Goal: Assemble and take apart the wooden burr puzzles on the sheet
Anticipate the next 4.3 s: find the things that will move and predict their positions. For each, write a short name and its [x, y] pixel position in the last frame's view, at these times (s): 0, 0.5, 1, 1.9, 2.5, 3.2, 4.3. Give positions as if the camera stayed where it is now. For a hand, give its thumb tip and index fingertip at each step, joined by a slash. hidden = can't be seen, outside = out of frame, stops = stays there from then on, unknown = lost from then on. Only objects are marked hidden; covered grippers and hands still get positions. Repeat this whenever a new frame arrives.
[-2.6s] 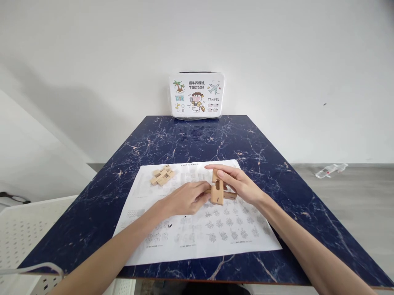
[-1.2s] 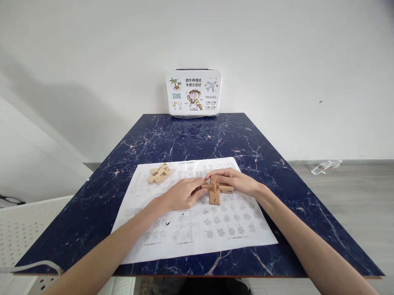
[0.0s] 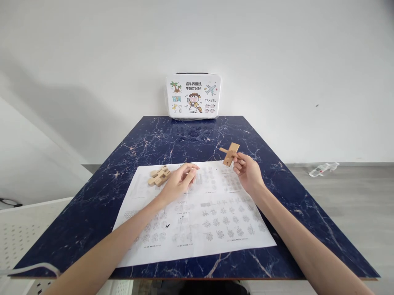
darker wooden slotted puzzle plank: [231, 154] [241, 157] [247, 161] stops
darker wooden notched puzzle plank: [228, 152] [243, 153] [250, 160] stops
pale wooden notched puzzle block: [158, 173] [156, 173] [154, 173] [171, 176] [176, 184] [175, 184] [185, 181]
pale wooden notched puzzle block: [163, 179] [163, 179] [161, 179] [175, 185] [184, 188] [197, 187] [198, 180]
pale wooden notched key block: [158, 177] [157, 177] [156, 177] [172, 180] [180, 186] [188, 197] [188, 197]
left hand: [197, 171]/[199, 172] [167, 162]/[166, 160] [164, 184]/[157, 173] [169, 195]/[172, 173] [178, 199]/[176, 184] [184, 198]/[181, 178] [191, 194]/[186, 172]
right hand: [237, 153]/[242, 161] [241, 152]/[243, 157] [224, 160]/[226, 161] [206, 181]/[205, 181] [206, 183]/[203, 183] [196, 199]/[194, 179] [198, 191]/[196, 169]

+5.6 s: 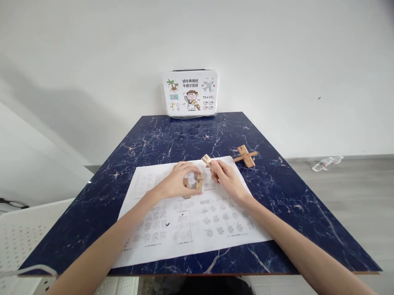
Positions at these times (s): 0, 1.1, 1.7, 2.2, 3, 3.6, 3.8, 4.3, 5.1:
pale wooden notched puzzle block: [193, 180] [195, 174] [194, 173] [195, 173] [196, 170] [182, 159] [184, 160] [190, 169] [198, 175]
pale wooden notched puzzle block: [208, 161] [200, 172] [197, 174] [198, 175] [201, 173] [186, 163] [189, 163] [194, 166] [192, 172]
pale wooden notched key block: [188, 194] [188, 194] [188, 194] [188, 194] [188, 194] [188, 190] [192, 183] [201, 176] [202, 174]
left hand: [200, 194]/[202, 175] [201, 184]/[195, 165] [199, 184]/[195, 166] [198, 183]/[193, 164] [197, 173]/[198, 177] [180, 159]/[187, 163] [183, 160]/[187, 158] [189, 167]/[191, 157] [204, 190]/[200, 164]
right hand: [212, 161]/[210, 173] [203, 173]/[199, 168] [203, 175]/[199, 173] [201, 178]/[199, 171] [202, 175]/[202, 169] [191, 201]/[186, 195] [193, 194]/[192, 185] [202, 180]/[195, 169] [203, 174]/[194, 175]

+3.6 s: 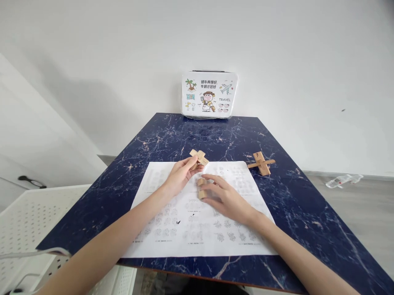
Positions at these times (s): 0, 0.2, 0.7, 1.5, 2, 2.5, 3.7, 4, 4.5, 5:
pale wooden notched puzzle block: [198, 157] [200, 158] [204, 168] [212, 175] [213, 177] [214, 180] [239, 156] stops
pale wooden notched puzzle block: [202, 161] [205, 162] [209, 165] [207, 170] [207, 173] [207, 178] [244, 158] stops
pale wooden notched key block: [201, 188] [207, 182] [217, 175] [219, 174] [216, 177] [216, 179] [240, 155] stops
left hand: [198, 156]/[203, 161] [200, 157]/[203, 156] [206, 165]/[207, 155] [220, 190]/[216, 163] [220, 192]/[218, 166] [221, 196]/[220, 168] [211, 184]/[213, 180] [169, 198]/[171, 198] [137, 213]/[137, 213] [131, 208]/[133, 210]
right hand: [204, 199]/[199, 192] [207, 192]/[207, 183] [220, 180]/[212, 168] [222, 174]/[210, 174] [219, 175]/[213, 170] [222, 174]/[222, 193] [215, 180]/[211, 181] [214, 180]/[211, 184] [213, 182]/[212, 186] [223, 172]/[223, 177]

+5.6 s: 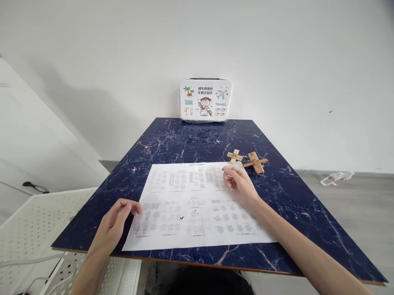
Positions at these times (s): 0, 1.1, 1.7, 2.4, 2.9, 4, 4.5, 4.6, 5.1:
darker wooden slotted puzzle plank: [255, 163] [254, 159] [230, 162] [216, 170] [210, 172] [201, 184] stops
darker wooden notched puzzle plank: [259, 161] [261, 159] [234, 161] [220, 168] [215, 171] [206, 183] stops
left hand: [132, 203]/[135, 212] [140, 204]/[136, 212] [143, 207]/[139, 212] [147, 210]/[147, 203] [157, 201]/[152, 189] [204, 199]/[208, 169] stops
right hand: [224, 167]/[224, 172] [253, 152]/[250, 162] [222, 170]/[221, 184] [210, 177]/[213, 194] [207, 183]/[210, 200] [209, 189]/[213, 194] [211, 184]/[207, 186] stops

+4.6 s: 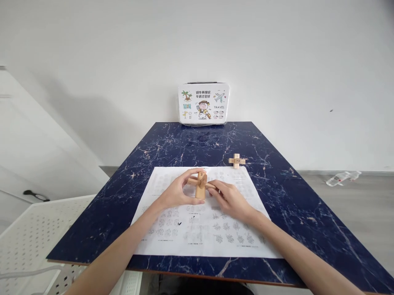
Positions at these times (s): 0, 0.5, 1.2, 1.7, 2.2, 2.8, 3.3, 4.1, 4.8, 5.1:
darker wooden slotted puzzle plank: [201, 187] [201, 189] [200, 183] [205, 188] [204, 190] [206, 191] [207, 191] [207, 191] [215, 174] [209, 180]
darker wooden notched puzzle plank: [206, 185] [206, 187] [205, 187] [201, 187] [201, 189] [202, 189] [202, 189] [202, 190] [211, 172] [205, 179]
darker wooden notched puzzle plank: [201, 177] [201, 180] [203, 180] [202, 186] [202, 185] [202, 185] [203, 186] [202, 184] [185, 177] [182, 178]
left hand: [204, 204]/[205, 171] [204, 205]/[206, 173] [204, 195]/[205, 172] [213, 206]/[209, 171] [211, 205]/[209, 174] [212, 207]/[209, 173] [213, 208]/[210, 173] [214, 208]/[214, 183] [190, 169]/[193, 176] [179, 172]/[178, 177]
right hand: [211, 190]/[208, 192] [210, 191]/[208, 193] [205, 195]/[204, 199] [210, 184]/[219, 198] [210, 183]/[214, 196] [211, 182]/[216, 196] [210, 184]/[215, 196] [213, 180]/[216, 199] [220, 172]/[225, 188] [216, 178]/[222, 192]

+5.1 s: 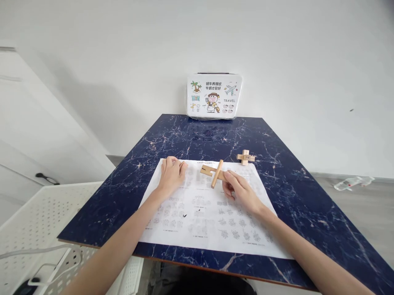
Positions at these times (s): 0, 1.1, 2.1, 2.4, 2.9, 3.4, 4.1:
darker wooden slotted puzzle plank: [217, 174] [225, 181] [233, 175] [242, 165] [223, 179] [212, 179] hidden
darker wooden notched puzzle plank: [213, 172] [214, 177] [218, 174] [201, 159] [203, 174] [202, 174] [192, 177]
darker wooden notched puzzle plank: [192, 169] [179, 170] [179, 170] [179, 170] [179, 170] [179, 170] hidden
left hand: [185, 164]/[183, 169] [208, 171]/[205, 178] [211, 168]/[206, 179] [194, 157]/[191, 166] [204, 178]/[192, 186] [206, 180]/[203, 177] [193, 180]/[202, 169]
right hand: [224, 172]/[229, 187] [225, 180]/[218, 177] [233, 175]/[223, 169] [242, 162]/[236, 161] [222, 175]/[224, 170] [217, 182]/[215, 177] [215, 187]/[208, 180]

